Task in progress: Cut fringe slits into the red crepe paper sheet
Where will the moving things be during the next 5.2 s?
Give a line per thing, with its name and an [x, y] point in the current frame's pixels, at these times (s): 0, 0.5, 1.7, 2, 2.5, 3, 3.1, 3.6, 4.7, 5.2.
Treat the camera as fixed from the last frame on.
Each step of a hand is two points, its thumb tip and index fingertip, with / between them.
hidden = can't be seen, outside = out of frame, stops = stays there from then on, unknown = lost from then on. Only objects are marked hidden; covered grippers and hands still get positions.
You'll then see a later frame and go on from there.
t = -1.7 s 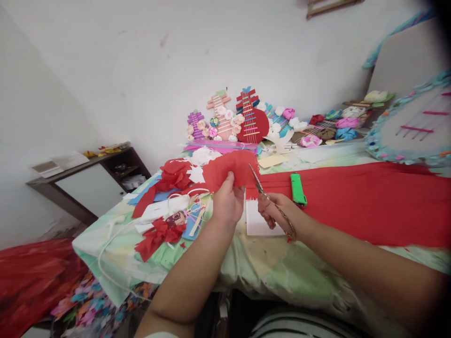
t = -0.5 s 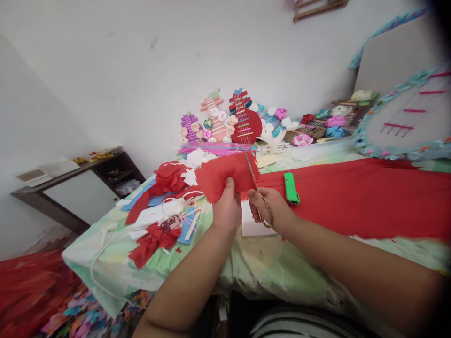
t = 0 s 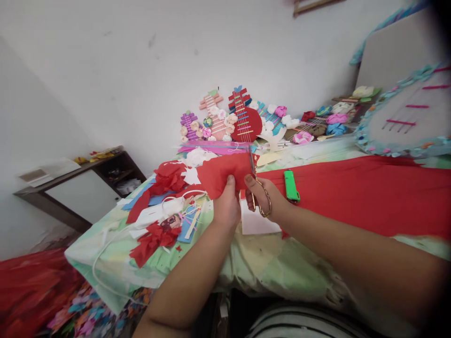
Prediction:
gold-handled scissors: [255, 180] [227, 163] [234, 148] [253, 144] [252, 157] [308, 162] [307, 172] [282, 172] [299, 153] hidden
small red crepe paper piece: [225, 173] [197, 161] [208, 170] [212, 173] [232, 181] [217, 163] [210, 164] stops
long red crepe paper sheet: [356, 195] [356, 195] [356, 195] [356, 195] [356, 195] [356, 195] [356, 195] [356, 195] [322, 192] [328, 187]
green utility knife: [291, 186] [291, 186] [291, 186] [291, 186] [291, 186] [291, 186] [291, 186] [288, 176] [284, 167] hidden
left hand: [229, 175]/[230, 173] [196, 155]/[198, 156] unknown
right hand: [240, 177]/[250, 193] [217, 151]/[225, 167] [234, 160]/[239, 158] [240, 148]/[249, 152] [243, 169]/[253, 167] [301, 177]/[313, 171] [300, 187]/[311, 180] [286, 187]/[288, 181] [290, 166]/[294, 171] unknown

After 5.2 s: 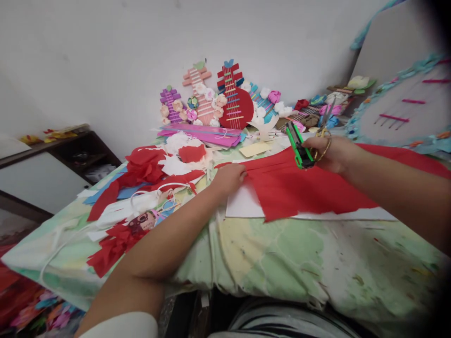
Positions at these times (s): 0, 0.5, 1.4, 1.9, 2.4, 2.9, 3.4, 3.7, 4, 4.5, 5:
gold-handled scissors: hidden hidden [293, 150] [293, 150] [296, 144] [306, 146] [300, 151] [300, 157] [303, 154] [311, 138] [312, 148]
long red crepe paper sheet: [324, 188] [323, 188] [322, 190] [321, 189] [306, 185] [300, 185] [303, 196] [301, 207] [300, 205] [301, 196] [301, 196]
green utility knife: hidden hidden [279, 164] [279, 164] [283, 156] [291, 161] [287, 166] [288, 171] [288, 169] [297, 145] [299, 152]
left hand: [248, 176]/[246, 171] [233, 181]/[226, 176] [233, 175]/[231, 172] [231, 167]/[229, 166] [226, 170]/[221, 167] [243, 196]/[240, 195] [224, 182]/[235, 178] [219, 203]/[224, 200] [245, 212]/[245, 190] [258, 213]/[253, 192] [257, 213]/[253, 193]

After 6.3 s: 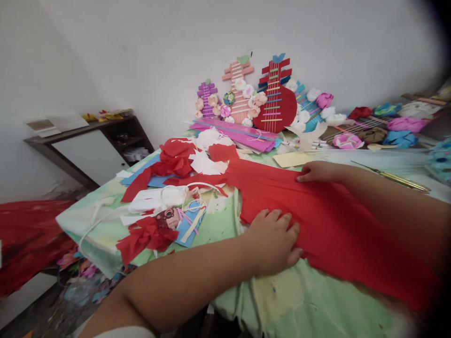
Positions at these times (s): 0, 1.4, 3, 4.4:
long red crepe paper sheet: [328, 221] [381, 231] outside [399, 271]
left hand: [304, 252]/[297, 226] [260, 230]/[253, 226] [267, 250]/[259, 251] [264, 265]/[264, 237]
right hand: [296, 179]/[301, 178] [282, 212]/[285, 186] [331, 229]/[342, 201] [264, 231]/[280, 201]

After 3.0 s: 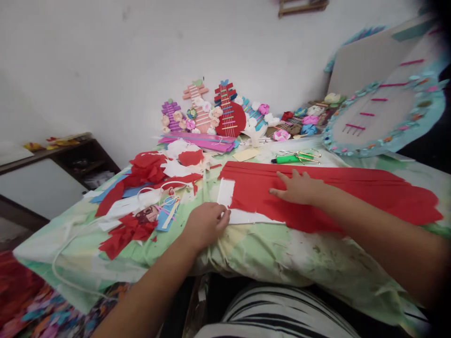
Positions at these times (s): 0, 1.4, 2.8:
long red crepe paper sheet: [324, 195] [288, 192] [284, 199]
green utility knife: [287, 160] [287, 160] [278, 156]
left hand: [228, 211]/[226, 217] [226, 221]/[226, 204] [241, 214]/[235, 207]
right hand: [268, 189]/[277, 172] [228, 203]/[239, 182] [282, 162]/[281, 157]

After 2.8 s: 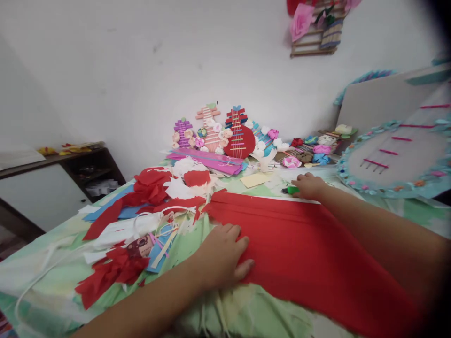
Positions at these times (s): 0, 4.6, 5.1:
green utility knife: [292, 190] hidden [302, 244]
pale yellow square card: [254, 179] [251, 222] [216, 226]
left hand: [250, 262]/[243, 248] [235, 230]/[234, 231] [206, 216]/[202, 208]

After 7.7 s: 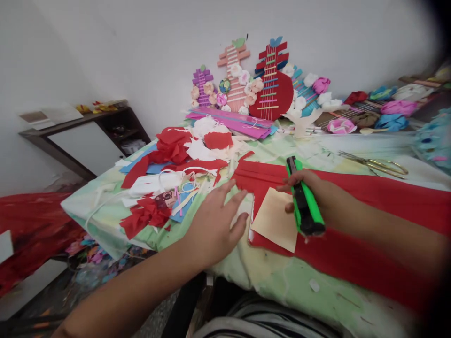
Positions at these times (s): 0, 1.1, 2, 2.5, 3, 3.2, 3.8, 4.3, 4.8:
green utility knife: [304, 197] [285, 201] [276, 204] [287, 210] [283, 186] [280, 185] [285, 185] [289, 175] [284, 169]
pale yellow square card: [277, 220] [269, 213] [266, 215] [276, 220] [274, 220] [273, 219] [274, 224] [282, 216] [277, 208]
left hand: [245, 217]/[250, 199] [253, 262]/[250, 241] [253, 264]/[251, 243] [255, 269]/[257, 243] [256, 272]/[254, 245] [257, 271]/[255, 245] [254, 270]/[251, 249] [251, 267]/[245, 253] [251, 266]/[246, 251]
right hand: [289, 204]/[287, 189] [279, 221]/[274, 198] [272, 221]/[268, 201] [284, 227]/[273, 199] [282, 204]/[277, 188] [277, 196]/[276, 184] [272, 195]/[279, 180] [279, 188]/[277, 172] [274, 182]/[273, 164]

